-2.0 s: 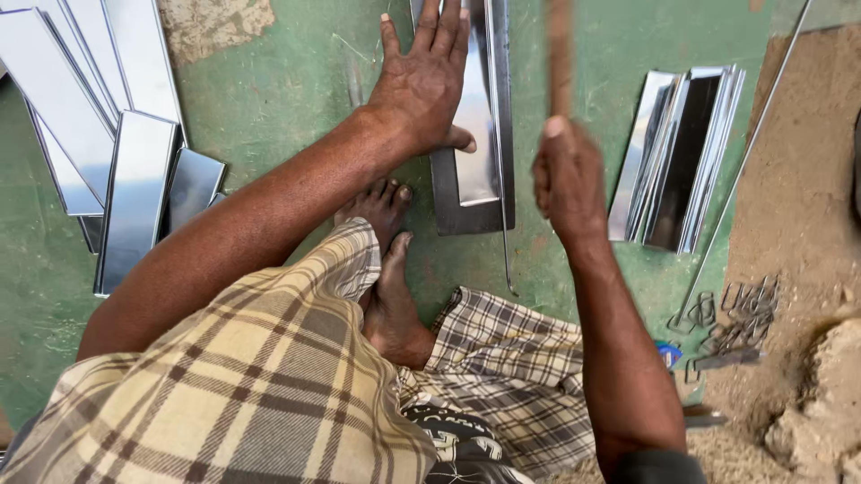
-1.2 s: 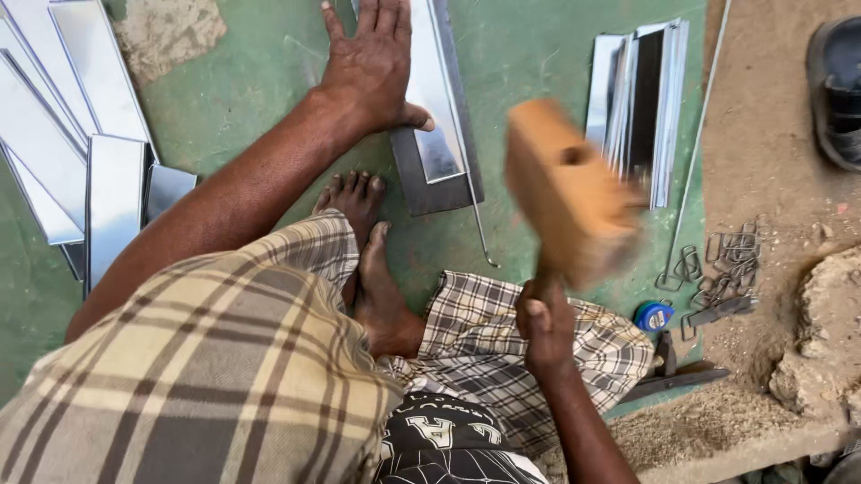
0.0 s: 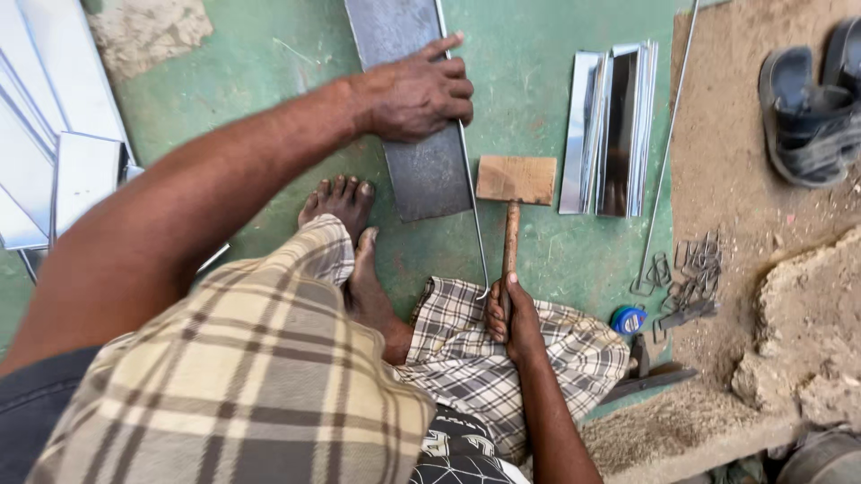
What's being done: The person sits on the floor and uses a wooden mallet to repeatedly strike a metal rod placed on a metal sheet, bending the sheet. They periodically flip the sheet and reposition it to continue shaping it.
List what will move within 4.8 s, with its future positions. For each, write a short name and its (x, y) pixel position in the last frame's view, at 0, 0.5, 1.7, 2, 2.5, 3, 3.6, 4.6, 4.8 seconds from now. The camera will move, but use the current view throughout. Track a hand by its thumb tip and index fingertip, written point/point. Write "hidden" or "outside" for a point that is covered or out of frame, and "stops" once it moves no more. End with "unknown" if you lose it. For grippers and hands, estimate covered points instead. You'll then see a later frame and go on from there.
wooden mallet: (515, 208) (630, 274) (705, 145) (730, 102) (518, 27) outside (604, 72) (503, 222) (574, 230)
short hooked metal rod: (461, 141) (461, 132) (467, 132) (461, 141) (458, 132) (460, 131) (458, 132) (453, 117) (451, 121)
shiny sheet metal strip: (455, 101) (455, 91) (455, 75) (451, 83) (449, 84) stops
left hand: (453, 120)/(465, 122) (453, 109)/(461, 114) (458, 166)/(482, 156) (451, 190)/(472, 180) (460, 188)/(471, 181) (458, 188)/(470, 180) (459, 183)/(472, 174) (427, 34)/(445, 34) (423, 46)/(437, 38)
right hand: (514, 275)/(496, 295) (563, 327)/(541, 322) unknown

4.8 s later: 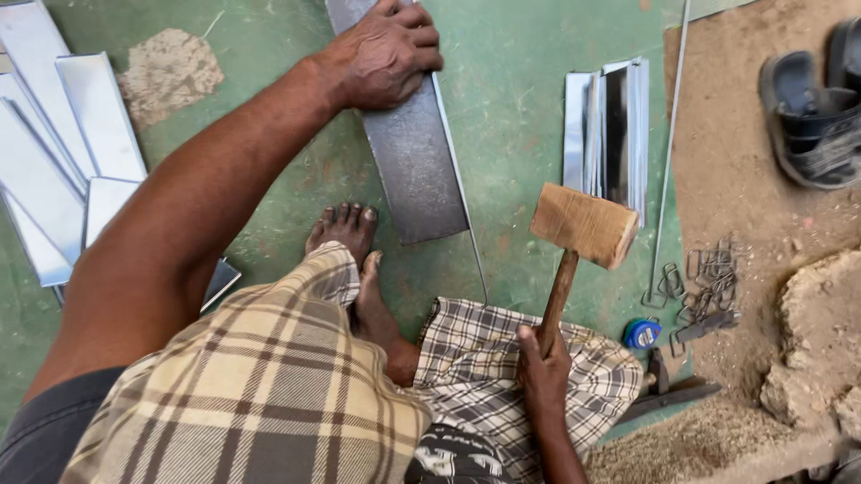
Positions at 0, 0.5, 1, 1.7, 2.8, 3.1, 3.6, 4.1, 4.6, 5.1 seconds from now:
wooden mallet: (579, 245) (565, 149) (521, 125) outside (628, 125) (582, 119) (477, 181) (538, 223) (502, 206) (502, 206)
short hooked metal rod: (449, 145) (453, 130) (410, 151) (406, 147) (413, 148) (417, 150) (411, 140) (407, 136) (375, 155) (456, 204)
shiny sheet metal strip: (441, 108) (445, 83) (422, 104) (418, 102) (422, 102) (426, 100) (414, 91) (415, 94) (387, 95) outside
left hand: (419, 78)/(432, 69) (422, 54)/(423, 36) (424, 120)/(379, 88) (424, 128)/(406, 107) (399, 14)/(390, 7) (404, 19)/(386, 15) (398, 22)/(388, 15) (390, 25)/(380, 20) (394, 94)/(382, 80) outside
right hand: (530, 324)/(527, 340) (494, 254)/(503, 249) (488, 237)/(494, 240) (450, 145)/(461, 163) (513, 256)/(509, 250) (510, 244)/(506, 256) (498, 285)/(502, 301) (523, 302)/(532, 308) (429, 261)/(414, 258) (547, 300)/(545, 290)

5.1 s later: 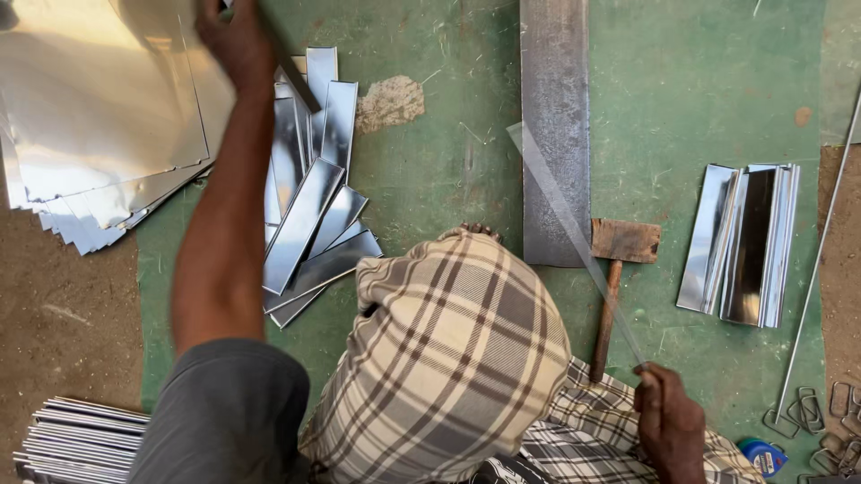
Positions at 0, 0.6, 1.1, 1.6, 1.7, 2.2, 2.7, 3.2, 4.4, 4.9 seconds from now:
wooden mallet: (619, 262) (619, 262) (619, 262) (619, 262) (619, 262) (618, 256) (673, 239) (644, 216) (603, 98) (614, 144)
short hooked metal rod: (579, 242) (666, 228) (657, 234) (657, 234) (657, 234) (657, 234) (657, 234) (657, 234) (657, 234) (657, 221)
shiny sheet metal strip: (704, 238) (704, 238) (702, 233) (696, 217) (692, 180) (553, 142) (558, 143) (559, 152) (560, 143) (557, 139)
loose pile of metal strips: (309, 195) (302, 191) (302, 145) (307, 152) (312, 147) stops
left hand: outside/(216, 1) (356, 283)/(341, 230) (345, 197)/(304, 165) (373, 192)/(350, 153) (388, 195)/(369, 151) (547, 195)/(548, 115) (544, 184)/(545, 96) (546, 190)/(544, 100) stops
right hand: (647, 372)/(645, 363) (660, 311)/(668, 312) (672, 303)/(688, 298) (670, 263)/(684, 247) (650, 246)/(662, 224) (595, 252)/(615, 241) (632, 335)/(618, 332) (608, 300)/(601, 317) (609, 145)/(616, 164) (633, 287)/(648, 297)

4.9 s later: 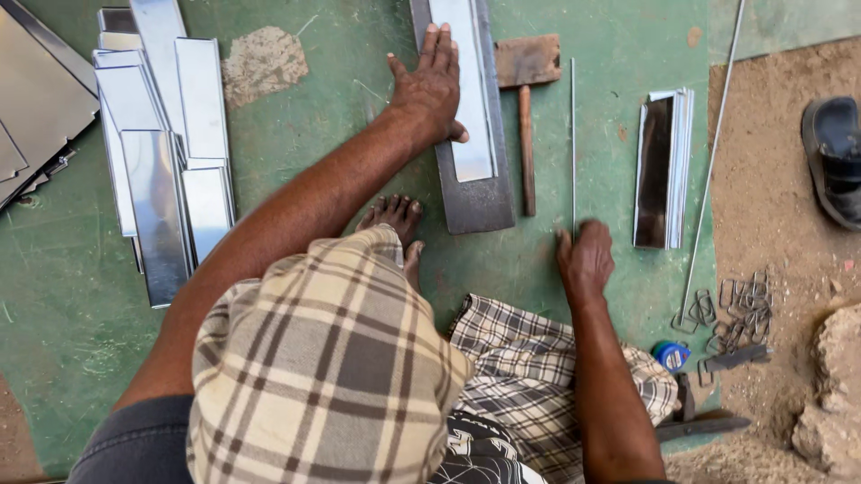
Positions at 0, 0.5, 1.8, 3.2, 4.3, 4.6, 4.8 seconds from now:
wooden mallet: (526, 85) (526, 85) (524, 87) (664, 181) (648, 175) (654, 124) (566, 83)
short hooked metal rod: (573, 161) (507, 155) (493, 179) stops
shiny sheet metal strip: (465, 86) (458, 104) (468, 122) (471, 129) stops
left hand: (464, 145)/(449, 43) (454, 166)/(444, 67) (464, 173)/(473, 84) (462, 169)/(469, 77) (464, 170)/(467, 75) (469, 174)/(455, 69) (466, 178)/(453, 75)
right hand: (558, 227)/(572, 233) (503, 249)/(501, 250) (521, 179)/(543, 162) (583, 305)/(560, 292) (563, 269)/(547, 271) (561, 226)/(545, 234) (547, 197)/(531, 217)

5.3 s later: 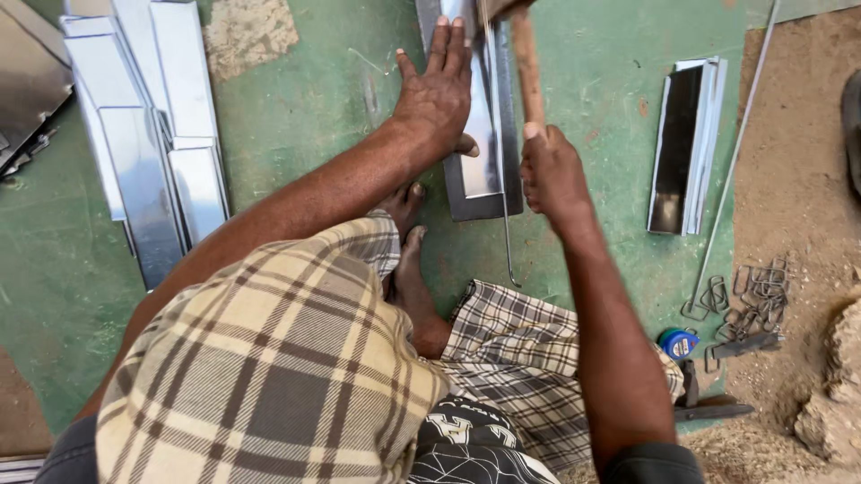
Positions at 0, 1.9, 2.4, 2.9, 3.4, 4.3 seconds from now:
wooden mallet: (521, 40) (562, 215) (565, 213) (579, 209) (574, 197) (761, 94)
short hooked metal rod: (500, 159) (500, 159) (577, 175) (521, 171) (519, 175) (517, 157)
shiny sheet metal strip: (479, 101) hidden (542, 138) (508, 136) (512, 136) (512, 102)
right hand: (544, 127)/(535, 154) (546, 292)/(528, 310) (553, 286)/(530, 304) (564, 290)/(541, 306) (573, 301)/(556, 320) (640, 183)/(604, 193)

